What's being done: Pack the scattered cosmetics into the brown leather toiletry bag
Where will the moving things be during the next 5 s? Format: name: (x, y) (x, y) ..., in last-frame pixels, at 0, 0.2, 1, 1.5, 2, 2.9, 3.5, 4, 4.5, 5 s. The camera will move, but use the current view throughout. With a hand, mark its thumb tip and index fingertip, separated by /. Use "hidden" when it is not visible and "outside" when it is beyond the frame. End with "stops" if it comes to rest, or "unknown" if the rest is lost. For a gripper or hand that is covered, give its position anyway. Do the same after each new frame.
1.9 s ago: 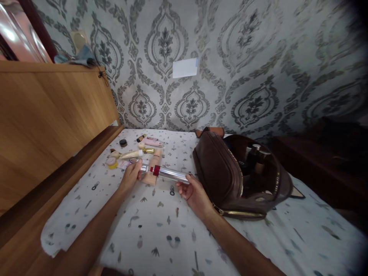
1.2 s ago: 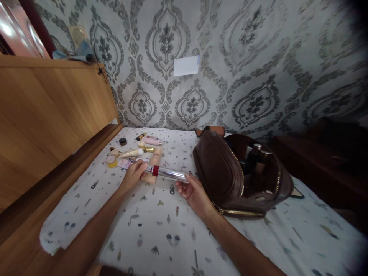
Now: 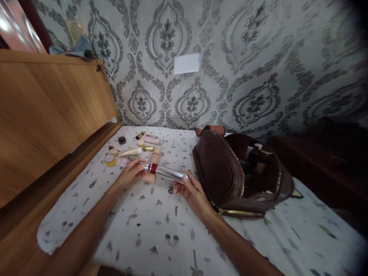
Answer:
silver bottle with red band: (164, 172) (163, 174) (164, 171) (164, 171) (164, 172) (159, 179) (159, 178) (163, 175) (171, 170) (193, 180)
left hand: (147, 163)/(146, 164) (146, 163)/(144, 168) (143, 160)/(146, 166) (147, 163)/(150, 165) (149, 165)/(148, 166) (152, 167)/(151, 161) (166, 180)/(160, 167) (168, 175)/(162, 166) (168, 154)/(170, 159) (216, 168)/(231, 158)
right hand: (184, 177)/(179, 175) (181, 179)/(177, 174) (184, 176)/(181, 177) (184, 176)/(181, 177) (184, 175)/(181, 176) (168, 202)/(167, 185) (167, 203)/(168, 187) (169, 196)/(172, 191) (175, 193)/(179, 193) (211, 219)/(213, 216)

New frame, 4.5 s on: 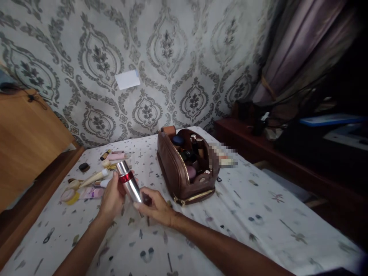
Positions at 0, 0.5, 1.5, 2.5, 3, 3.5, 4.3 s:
silver bottle with red band: (130, 183) (138, 188) (190, 151) hidden hidden (187, 160) (187, 160)
left hand: (120, 169)/(129, 172) (163, 167)/(171, 155) (170, 162)/(178, 154) (169, 163)/(177, 155) (170, 164)/(179, 155) (169, 163)/(178, 155) (164, 170)/(171, 157)
right hand: (133, 205)/(140, 203) (149, 219)/(157, 214) (195, 154)/(196, 152) (176, 147)/(173, 147) (170, 151)/(168, 153) (180, 145)/(180, 147) (164, 236)/(168, 232)

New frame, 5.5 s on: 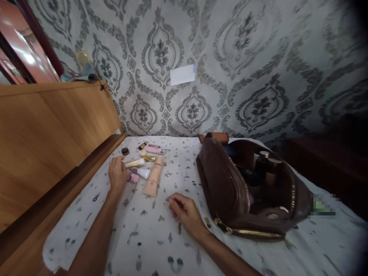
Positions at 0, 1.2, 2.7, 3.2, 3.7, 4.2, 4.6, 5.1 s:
white tube with silver cap: (141, 172) (144, 169) (169, 183) stops
left hand: (122, 164)/(126, 158) (143, 173)/(144, 168) (160, 181)/(162, 174) (159, 178)/(160, 172) (159, 175)/(160, 172) (159, 176)/(160, 171) (158, 175)/(157, 174) (159, 180)/(160, 171)
right hand: (169, 198)/(169, 208) (169, 202)/(168, 207) (183, 185)/(178, 187) (179, 189)/(178, 180) (175, 191)/(174, 187) (178, 188)/(174, 194) (176, 190)/(175, 186) (179, 188)/(172, 196)

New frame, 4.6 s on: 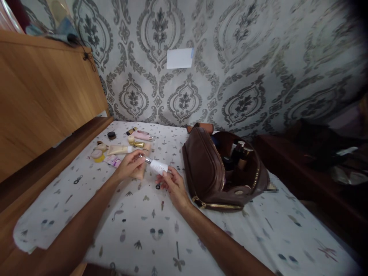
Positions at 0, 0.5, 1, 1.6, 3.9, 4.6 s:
white tube with silver cap: (156, 165) (154, 166) (154, 166) (160, 181) (228, 183) (226, 180)
left hand: (147, 158)/(146, 157) (148, 162)/(149, 154) (152, 164)/(154, 162) (163, 177)/(165, 173) unknown
right hand: (163, 171)/(162, 169) (166, 169)/(158, 177) (164, 171)/(157, 180) (166, 174)/(165, 165) (241, 182)/(249, 187) (236, 183)/(243, 187)

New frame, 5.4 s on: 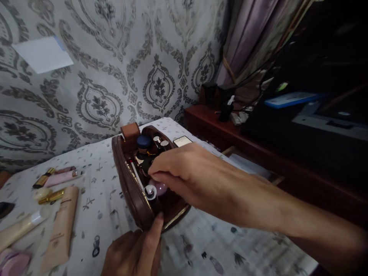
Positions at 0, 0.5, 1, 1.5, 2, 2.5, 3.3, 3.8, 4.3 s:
left hand: (152, 236)/(161, 218) (148, 249)/(162, 221) (108, 264)/(116, 248) (107, 257)/(116, 241) (112, 258)/(123, 243) (113, 256)/(123, 242) (100, 267)/(117, 248) (102, 269)/(116, 251) (105, 262)/(115, 248)

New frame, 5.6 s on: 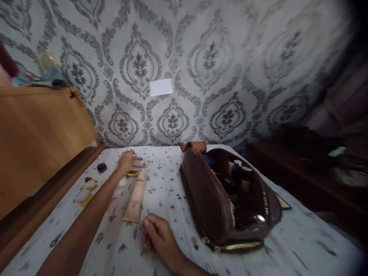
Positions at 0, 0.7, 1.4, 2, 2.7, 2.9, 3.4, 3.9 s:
slim pink lip gloss tube: (139, 158) (139, 160) (152, 185) (157, 210) (157, 220) (159, 223) (162, 216) (162, 216)
left hand: (135, 156)/(135, 155) (144, 157)/(139, 153) (146, 185)/(146, 180) (151, 209)/(150, 199) (152, 215)/(152, 203) (154, 219)/(156, 203) (161, 230)/(159, 208) (159, 225)/(158, 216)
right hand: (145, 218)/(140, 232) (146, 214)/(143, 231) (161, 201)/(152, 204) (165, 216)/(162, 207) (163, 217)/(163, 219) (160, 221)/(162, 221) (163, 222)/(165, 208) (170, 212)/(168, 209)

